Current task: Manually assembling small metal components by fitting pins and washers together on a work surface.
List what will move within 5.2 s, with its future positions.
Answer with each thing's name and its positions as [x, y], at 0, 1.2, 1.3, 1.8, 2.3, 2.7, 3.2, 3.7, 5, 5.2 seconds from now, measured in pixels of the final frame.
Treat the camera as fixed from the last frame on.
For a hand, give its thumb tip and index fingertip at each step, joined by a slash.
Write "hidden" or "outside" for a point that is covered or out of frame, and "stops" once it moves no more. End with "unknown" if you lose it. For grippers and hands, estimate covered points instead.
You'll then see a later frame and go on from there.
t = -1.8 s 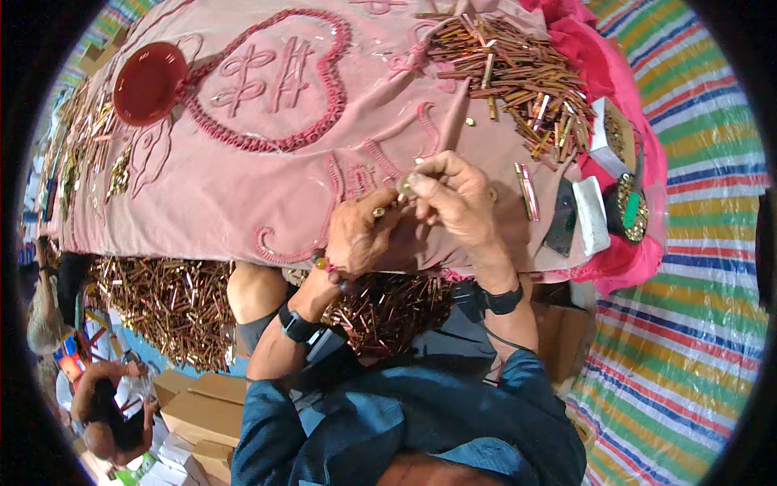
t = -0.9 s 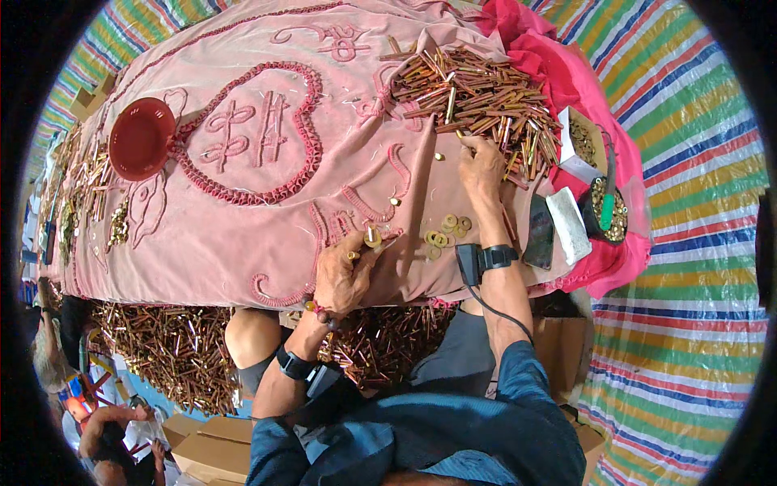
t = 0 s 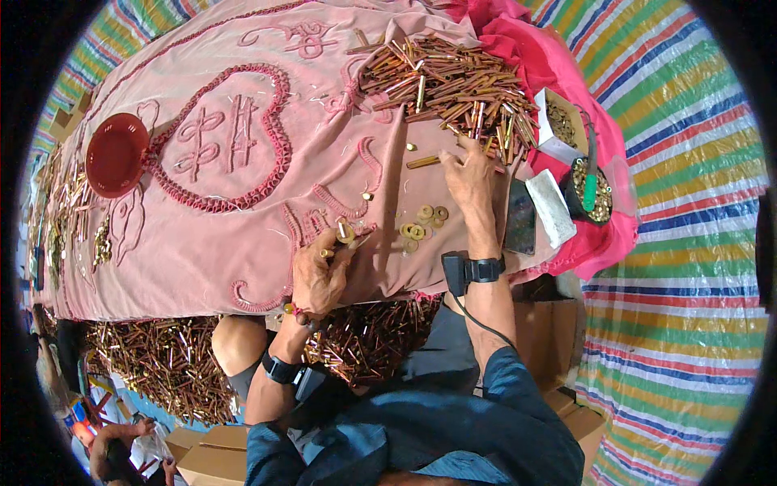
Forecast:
gold metal tube assembly: [341, 234] [341, 230] [341, 230] [339, 229] [346, 223] [352, 224] [357, 229] [339, 243] [334, 258] [335, 255]
long gold tube: hidden [397, 173] [393, 174] [382, 177] [382, 177] [379, 177] [372, 184] [358, 214] hidden hidden
right hand: [446, 152]/[464, 139] [394, 183]/[406, 142] [392, 186]/[402, 144] [382, 188]/[396, 146] [380, 187]/[396, 146] [374, 190]/[395, 145] [372, 197]/[387, 148] [358, 224]/[353, 199] [397, 190]/[399, 181] [401, 180]/[405, 174]

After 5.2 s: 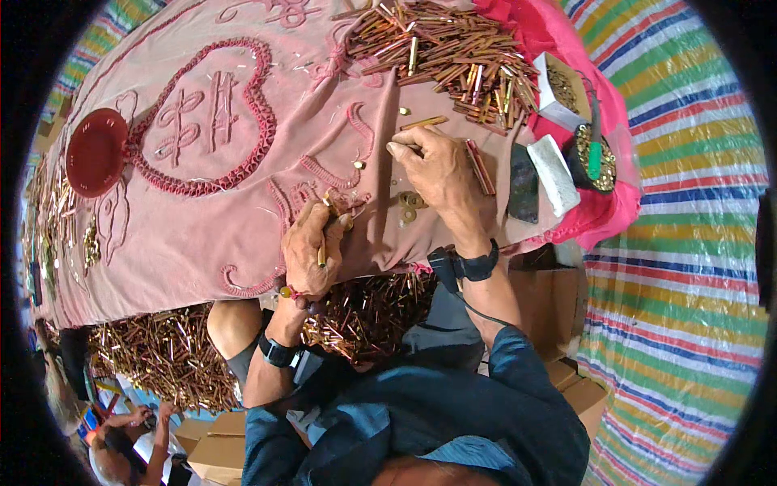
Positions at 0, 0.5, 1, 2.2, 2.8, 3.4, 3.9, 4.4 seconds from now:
gold metal tube assembly: [324, 231] [322, 220] [307, 206] [327, 202] [336, 187] [329, 196] [338, 205] [341, 207]
pair of rose-gold tubes: [480, 166] [472, 152] [448, 166] [450, 153] [454, 154] [440, 162] [453, 173] [453, 173]
left hand: [341, 222]/[336, 218] [335, 210]/[332, 209] [328, 207]/[319, 203] [336, 202]/[326, 204] [342, 198]/[335, 187] [342, 205]/[332, 207] [349, 210]/[336, 217] [348, 214]/[338, 215]
right hand: [391, 147]/[395, 141] [467, 153]/[479, 143] [443, 173]/[452, 170] [441, 164]/[449, 154] [443, 157]/[455, 155] [434, 160]/[443, 148] [370, 161]/[373, 149] [358, 167]/[354, 159]

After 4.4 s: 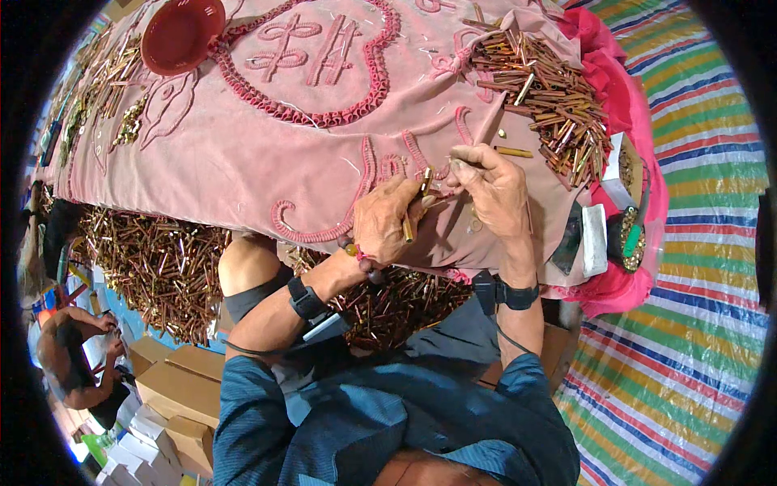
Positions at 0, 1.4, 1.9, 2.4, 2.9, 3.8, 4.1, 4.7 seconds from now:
gold metal tube assembly: [421, 192] [427, 201] [433, 208] [434, 204] [444, 196] [397, 179] [404, 183] [406, 181]
small gold end cap: [454, 160] [447, 178] hidden hidden hidden hidden hidden hidden
left hand: [425, 202]/[416, 198] [432, 214]/[432, 198] [430, 218]/[438, 196] [432, 219]/[438, 192] [440, 212]/[448, 188] [420, 192]/[423, 193] stops
right hand: [457, 164]/[452, 155] [441, 188]/[451, 172] [443, 198]/[457, 187] [447, 198]/[459, 186] [458, 194]/[471, 186] [449, 198]/[447, 200] [516, 143]/[518, 143] [517, 136]/[523, 132]

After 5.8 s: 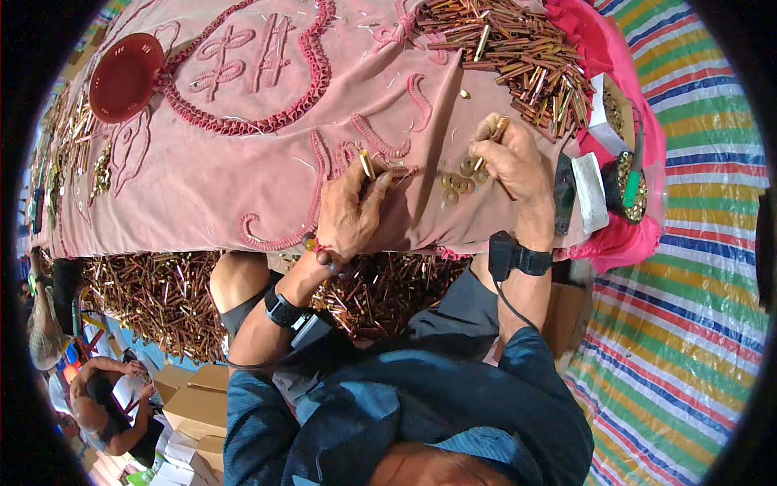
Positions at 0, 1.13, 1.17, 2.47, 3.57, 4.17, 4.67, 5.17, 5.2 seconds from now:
gold metal tube assembly: [367, 164] [376, 164] [376, 163] [409, 174] [402, 157] [414, 179] [395, 162] [403, 165] [403, 166]
short gold tube: [490, 145] [473, 194] [474, 194] [427, 170] [430, 135] [439, 145] [440, 127] [430, 134] [431, 134]
left hand: [385, 178]/[383, 175] [388, 179]/[388, 173] [388, 179]/[388, 173] [414, 189]/[410, 173] [410, 175]/[405, 146] [419, 181]/[420, 168] [396, 182]/[397, 166] stops
right hand: [471, 145]/[470, 141] [459, 204]/[462, 182] [459, 204]/[463, 183] [416, 155]/[421, 153] [453, 126]/[447, 111] [459, 135]/[456, 125] [450, 125]/[461, 98] [431, 145]/[459, 96] [432, 145]/[460, 96]

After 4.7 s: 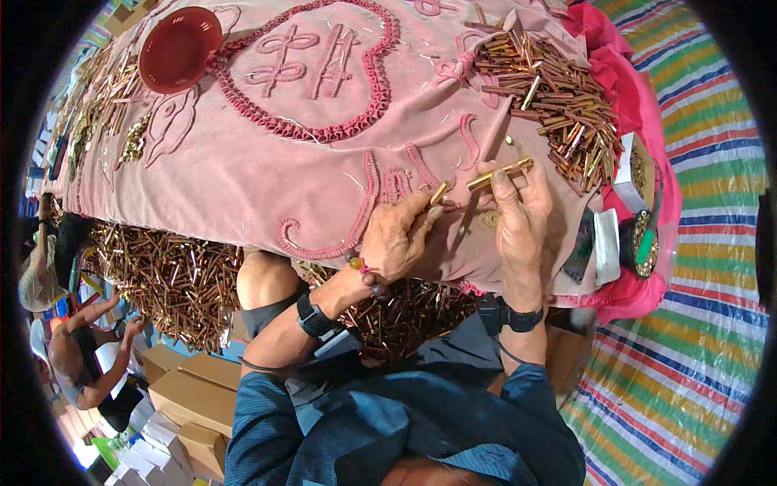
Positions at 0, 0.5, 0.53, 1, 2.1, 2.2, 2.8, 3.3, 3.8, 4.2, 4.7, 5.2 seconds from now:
small gold end cap: [509, 140] [509, 140] [509, 140] [509, 140] [509, 140] [509, 140] [506, 139] [458, 169] [446, 178] [452, 182] [455, 189] [457, 194]
left hand: [437, 214]/[439, 199] [438, 216]/[445, 201] [438, 217]/[445, 201] [438, 229]/[432, 203] [430, 220]/[430, 194] [427, 218]/[428, 192] [427, 206]/[427, 182] [425, 204]/[428, 185] [428, 212]/[431, 191] [427, 213]/[435, 194] [426, 218]/[435, 200] [440, 221]/[442, 202]
right hand: [499, 170]/[509, 145] [480, 187]/[512, 145] [482, 186]/[513, 145] [484, 183]/[512, 144] [453, 201]/[456, 173] [479, 173]/[484, 154] [504, 138]/[512, 133] [462, 171]/[452, 158] [448, 183]/[446, 164] [447, 190]/[451, 178] [451, 195]/[457, 174] [450, 200]/[460, 186]

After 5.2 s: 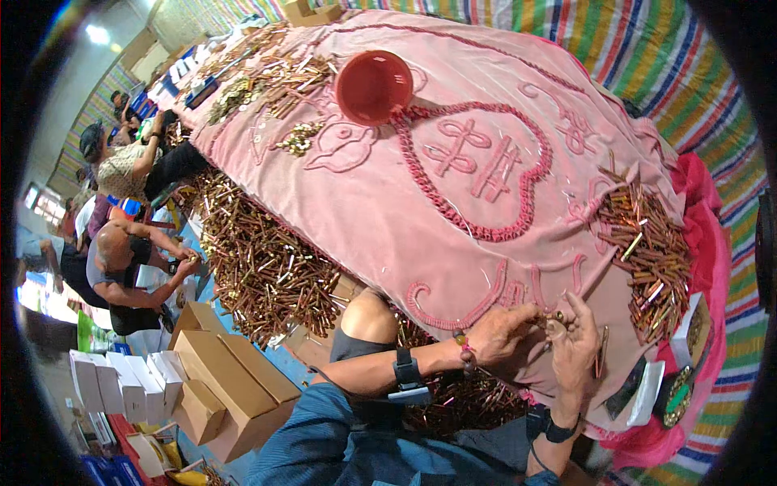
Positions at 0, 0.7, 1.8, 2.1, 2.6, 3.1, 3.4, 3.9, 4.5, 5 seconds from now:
gold metal tube assembly: [543, 318] [546, 319] [544, 322] [545, 326] [541, 321] [527, 346] [520, 361] [526, 342] [518, 343] hidden
pair of rose-gold tubes: [601, 352] [601, 352] [601, 352] [601, 352] [601, 352] [601, 352] [601, 352] [601, 352] [596, 331] [595, 352]
left hand: [533, 332]/[540, 318] [537, 336]/[540, 321] [527, 336]/[551, 312] [530, 338]/[550, 317] [527, 336]/[536, 324] [517, 356]/[525, 343] [511, 372]/[515, 360] [516, 355]/[514, 345] [505, 358]/[501, 346] [460, 412]/[455, 398]
right hand: [550, 319]/[558, 310] [556, 323]/[561, 316] [545, 328]/[559, 322] [546, 331]/[562, 321] [545, 324]/[557, 316] [534, 334]/[545, 329] [582, 311]/[578, 313] [625, 330]/[630, 325] [587, 338]/[598, 329] [589, 345]/[582, 341]

